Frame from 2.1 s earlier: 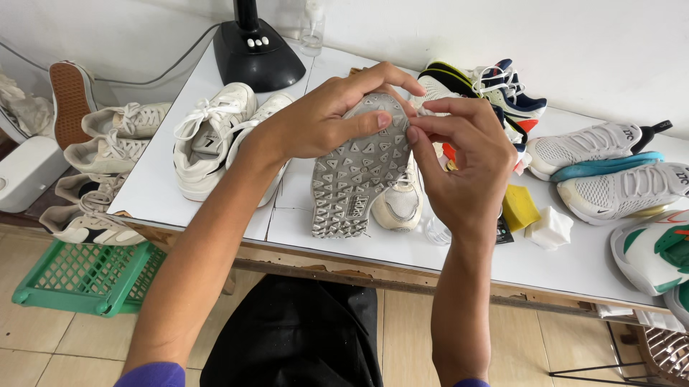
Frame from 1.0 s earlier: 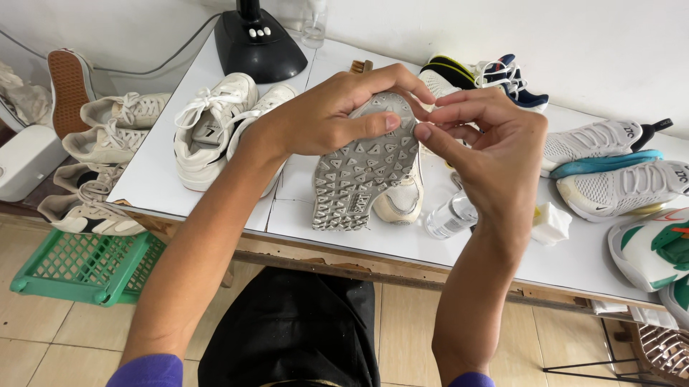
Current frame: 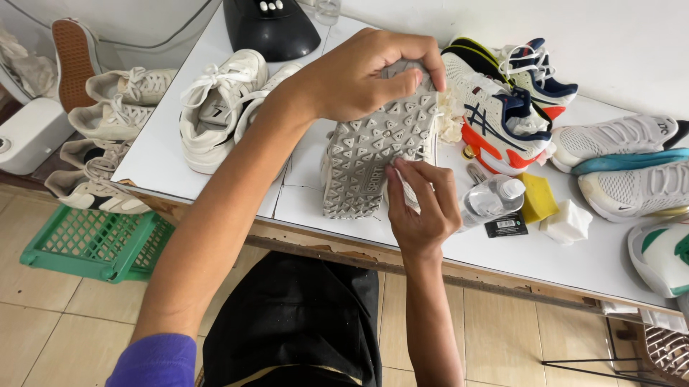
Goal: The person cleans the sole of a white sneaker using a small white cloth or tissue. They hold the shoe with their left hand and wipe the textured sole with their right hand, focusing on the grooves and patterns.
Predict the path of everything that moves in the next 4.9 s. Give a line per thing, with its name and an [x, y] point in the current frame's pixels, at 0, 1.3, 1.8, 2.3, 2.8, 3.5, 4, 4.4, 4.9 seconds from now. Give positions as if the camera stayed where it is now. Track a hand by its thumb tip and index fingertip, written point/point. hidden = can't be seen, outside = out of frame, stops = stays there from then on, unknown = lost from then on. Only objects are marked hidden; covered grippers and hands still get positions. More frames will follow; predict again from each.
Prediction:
white sneaker with grey textured sole: [375, 143] [377, 153] [377, 152] [357, 142] [358, 142] [376, 150] [369, 154] [370, 152] [375, 156]
small white cloth: [397, 161] [441, 136] [444, 117] [411, 95] [404, 97] [443, 118] [438, 120] [437, 116] [447, 122]
white mesh laced sneaker: [415, 163] [415, 163] [415, 163] [415, 163] [426, 138] [406, 157] stops
thin metal needle: hidden hidden hidden [374, 214] [374, 214] [374, 214] [374, 214] [407, 197] [479, 161]
left hand: [423, 80]/[438, 93] [445, 124]/[459, 121] [442, 136]/[432, 124] [412, 103]/[401, 99] [405, 104]/[393, 101] [440, 125]/[427, 117] [428, 127]/[421, 119] [427, 125]/[428, 113] [434, 117]/[436, 121]
right hand: [393, 163]/[397, 162] [447, 149]/[448, 148] [452, 125]/[453, 127] [381, 215]/[376, 219] [382, 187]/[422, 194] [425, 183]/[416, 181] [413, 188]/[413, 192] [459, 162]/[455, 137] [453, 131]/[455, 126]

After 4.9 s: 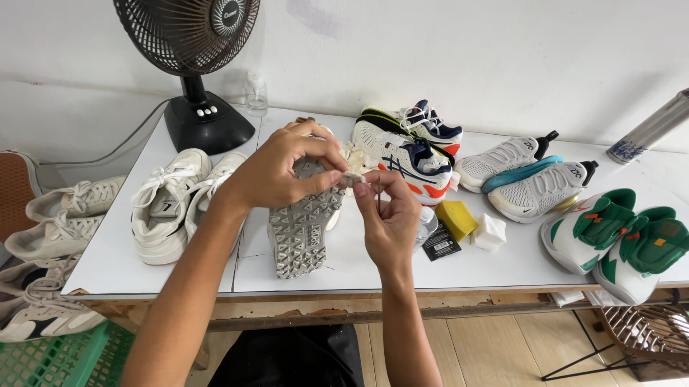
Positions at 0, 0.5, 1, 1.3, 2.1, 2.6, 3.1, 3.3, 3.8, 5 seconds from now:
white sneaker with grey textured sole: [304, 215] [304, 215] [301, 215] [300, 215] [298, 216] [296, 212] [296, 215] [296, 217] [300, 203] [271, 211]
small white cloth: [352, 178] [353, 185] [347, 183] [348, 184] [338, 184] [335, 191] [349, 183] [349, 182] [333, 220] hidden
thin metal needle: [379, 201] [376, 229] [365, 203] [358, 188] [345, 188] [344, 198] [362, 203] [361, 204] hidden hidden
left hand: [340, 177]/[342, 179] [347, 187]/[341, 184] [344, 185]/[341, 176] [341, 184]/[340, 177] [333, 182]/[337, 179] [341, 193]/[337, 183] [342, 193]/[339, 185] [344, 195]/[340, 189] [299, 178]/[314, 152] [269, 158]/[299, 151]
right hand: [360, 183]/[361, 180] [349, 192]/[347, 193] [339, 208]/[364, 173] [369, 199]/[361, 185] [358, 194]/[353, 190] [318, 200]/[341, 180] [342, 189]/[350, 188] [345, 190]/[348, 182] [335, 224]/[333, 217] [299, 246]/[292, 239]

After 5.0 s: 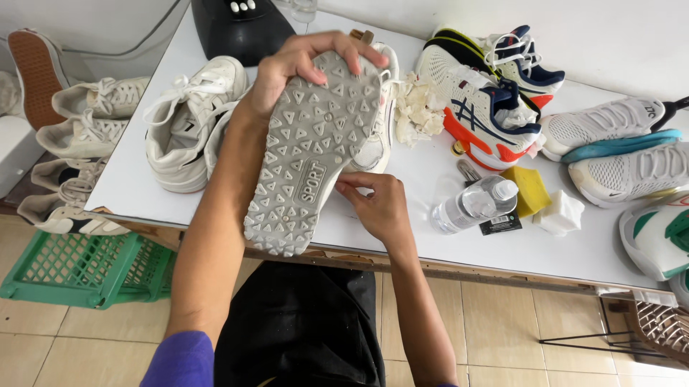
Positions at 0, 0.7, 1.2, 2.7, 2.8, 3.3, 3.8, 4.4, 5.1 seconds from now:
white sneaker with grey textured sole: [314, 148] [334, 199] [320, 208] stops
small white cloth: hidden [366, 213] [341, 214] [343, 220] [352, 216] [342, 212] [340, 218] stops
left hand: [321, 75]/[361, 70] [391, 140]/[407, 150] [376, 193]/[396, 170] [365, 162]/[375, 175] [364, 161]/[375, 174] [361, 160]/[380, 170] stops
right hand: [337, 187]/[330, 178] [368, 215]/[369, 206] [344, 217]/[340, 209] [351, 228]/[343, 223] [366, 225]/[354, 215] [353, 218]/[343, 214] [350, 229]/[338, 223] [354, 222]/[343, 219] [350, 223]/[338, 220]

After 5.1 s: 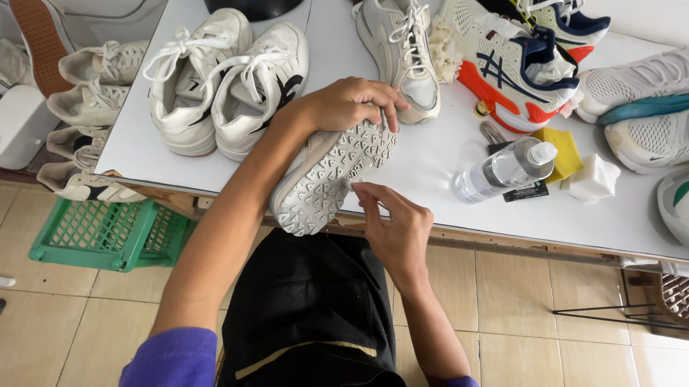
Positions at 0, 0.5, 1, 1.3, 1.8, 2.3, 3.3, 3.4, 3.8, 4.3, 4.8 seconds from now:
small white cloth: [352, 184] [348, 182] [361, 184] [349, 182] [373, 183] [356, 190] [356, 184] [352, 182] [351, 188] [348, 183] [356, 183]
right hand: [364, 190]/[351, 186] [362, 187]/[352, 184] [374, 190]/[363, 187] [363, 188]/[352, 185] [386, 189]/[376, 184] [368, 196]/[360, 192] [365, 188]/[356, 185] [364, 186]/[352, 183] [362, 194]/[353, 190] [362, 188]/[355, 185] [366, 190]/[361, 184]

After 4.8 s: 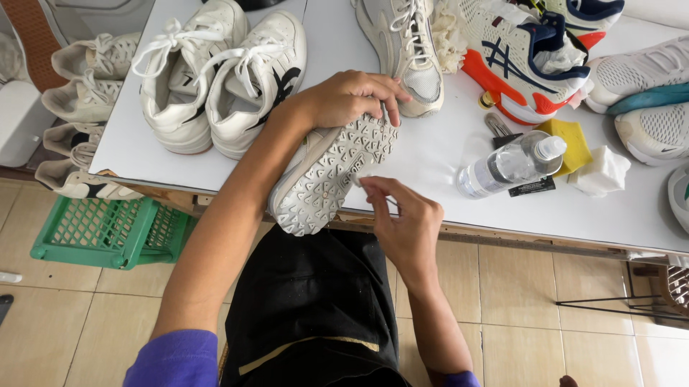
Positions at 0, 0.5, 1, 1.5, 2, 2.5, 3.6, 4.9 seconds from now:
small white cloth: [358, 180] [361, 180] [358, 183] [355, 183] [369, 179] [354, 181] [412, 136] [412, 134]
left hand: [376, 110]/[392, 130] [377, 111]/[392, 131] [377, 116]/[401, 127] [378, 117]/[401, 128] [378, 116]/[401, 127] [380, 116]/[404, 127] [395, 129]/[422, 130] [421, 133]/[420, 126]
right hand: [369, 186]/[364, 180] [375, 189]/[364, 183] [368, 190]/[358, 186] [364, 189]/[356, 186] [385, 186]/[374, 179] [367, 182]/[360, 185] [420, 142]/[415, 137] [415, 142]/[415, 136]

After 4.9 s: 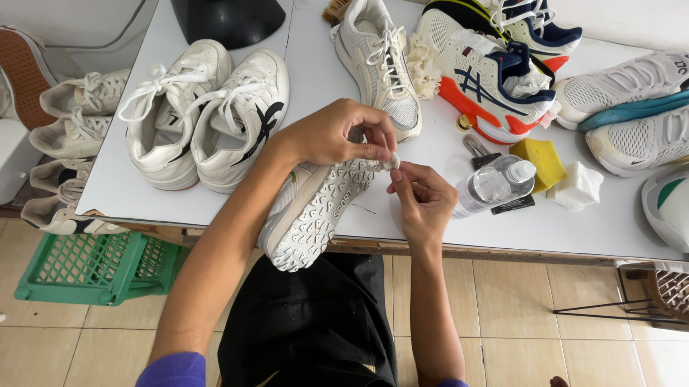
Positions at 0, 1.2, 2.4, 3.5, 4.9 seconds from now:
small white cloth: [391, 162] [393, 156] [391, 173] [338, 213] [333, 213]
left hand: [398, 162]/[397, 155] [385, 170]/[390, 160] [400, 154]/[404, 142] [376, 145]/[383, 140] [363, 155]/[380, 146]
right hand: [395, 168]/[394, 163] [393, 164]/[395, 162] [397, 171]/[389, 163] [351, 214]/[339, 217] [351, 208]/[338, 219]

